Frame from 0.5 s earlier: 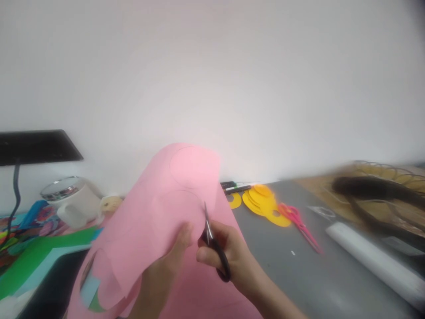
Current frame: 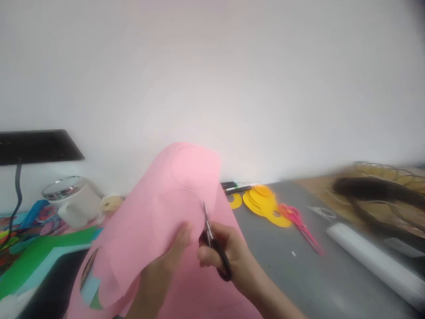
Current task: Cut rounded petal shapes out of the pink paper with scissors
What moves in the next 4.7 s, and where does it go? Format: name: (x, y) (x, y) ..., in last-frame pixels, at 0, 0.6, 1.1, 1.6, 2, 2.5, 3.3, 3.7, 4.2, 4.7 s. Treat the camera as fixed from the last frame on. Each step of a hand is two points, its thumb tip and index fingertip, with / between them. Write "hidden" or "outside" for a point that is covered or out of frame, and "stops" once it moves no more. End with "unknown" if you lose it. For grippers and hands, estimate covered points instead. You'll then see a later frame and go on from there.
pink paper sheet with traced outlines: (157, 218) (158, 215) (164, 216) (163, 215) (163, 215) (163, 215) (165, 213) stops
left hand: (166, 224)/(161, 212) (181, 220)/(169, 218) (186, 222)/(171, 220) (188, 221)/(173, 210) (185, 224)/(175, 221) (182, 221)/(173, 221) (189, 222)/(166, 206) (190, 222)/(163, 202) (189, 223)/(163, 201) (189, 224)/(159, 201)
right hand: (192, 256)/(205, 251) (193, 252)/(196, 245) (191, 256)/(204, 249) (191, 258)/(206, 249) (191, 256)/(206, 250) (191, 257)/(204, 252) (191, 259)/(203, 251) (192, 258)/(207, 251) (192, 264)/(208, 251) (191, 265)/(208, 251)

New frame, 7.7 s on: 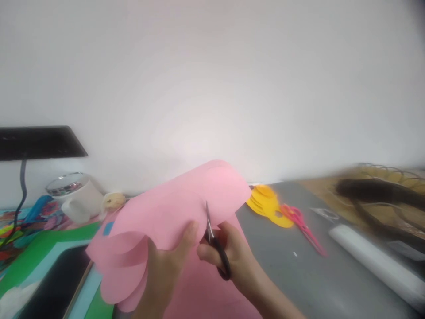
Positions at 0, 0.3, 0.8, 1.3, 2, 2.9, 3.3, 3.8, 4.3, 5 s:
black-handled scissors: (212, 239) (211, 239) (212, 240) (212, 240) (212, 241) (211, 242) (212, 242) (211, 243) (210, 244) (202, 246)
left hand: (192, 219)/(179, 216) (194, 219)/(181, 220) (192, 216)/(186, 220) (189, 222)/(173, 212) (188, 221)/(166, 203) (187, 222)/(161, 202) (184, 221)/(168, 212) (182, 222)/(166, 211) (192, 230)/(192, 238) (173, 209)/(175, 236)
right hand: (191, 253)/(211, 242) (191, 253)/(208, 242) (192, 255)/(209, 247) (197, 253)/(210, 257) (196, 259)/(217, 256) (192, 259)/(211, 246) (192, 259)/(208, 249) (197, 258)/(207, 250) (190, 255)/(200, 247) (190, 258)/(185, 251)

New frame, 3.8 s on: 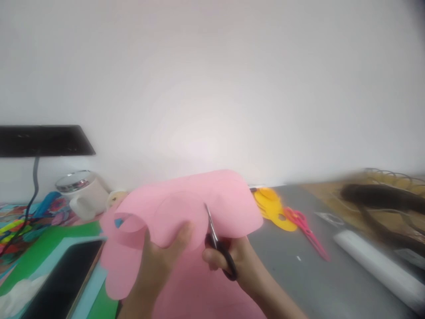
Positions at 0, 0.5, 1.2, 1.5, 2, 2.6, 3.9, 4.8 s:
black-handled scissors: (216, 242) (216, 243) (208, 245) (210, 244) (211, 245) (220, 236) stops
left hand: (189, 220)/(172, 209) (200, 228)/(199, 236) (180, 207)/(181, 234) (177, 208)/(177, 226) (180, 210)/(178, 218) unknown
right hand: (203, 257)/(213, 249) (197, 253)/(205, 245) (197, 256)/(190, 250) (201, 255)/(188, 245) (197, 262)/(193, 235) (209, 249)/(208, 246) (207, 255)/(214, 250) (209, 254)/(214, 257)

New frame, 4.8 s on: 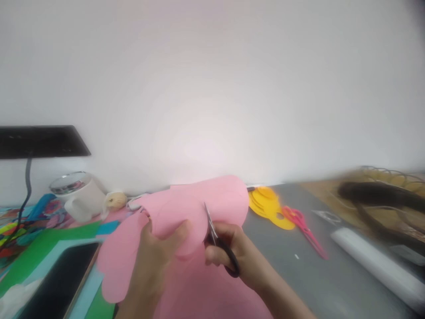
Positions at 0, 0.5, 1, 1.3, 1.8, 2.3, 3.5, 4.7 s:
pink paper sheet with traced outlines: hidden (197, 207) (198, 206) (198, 206) (197, 207) (197, 209) (201, 205) (206, 207)
right hand: (204, 256)/(211, 258) (200, 259)/(211, 253) (199, 256)/(214, 252) (200, 257)/(213, 253) (199, 258)/(208, 259) (197, 254)/(201, 250) (199, 257)/(214, 255) (200, 243)/(208, 253)

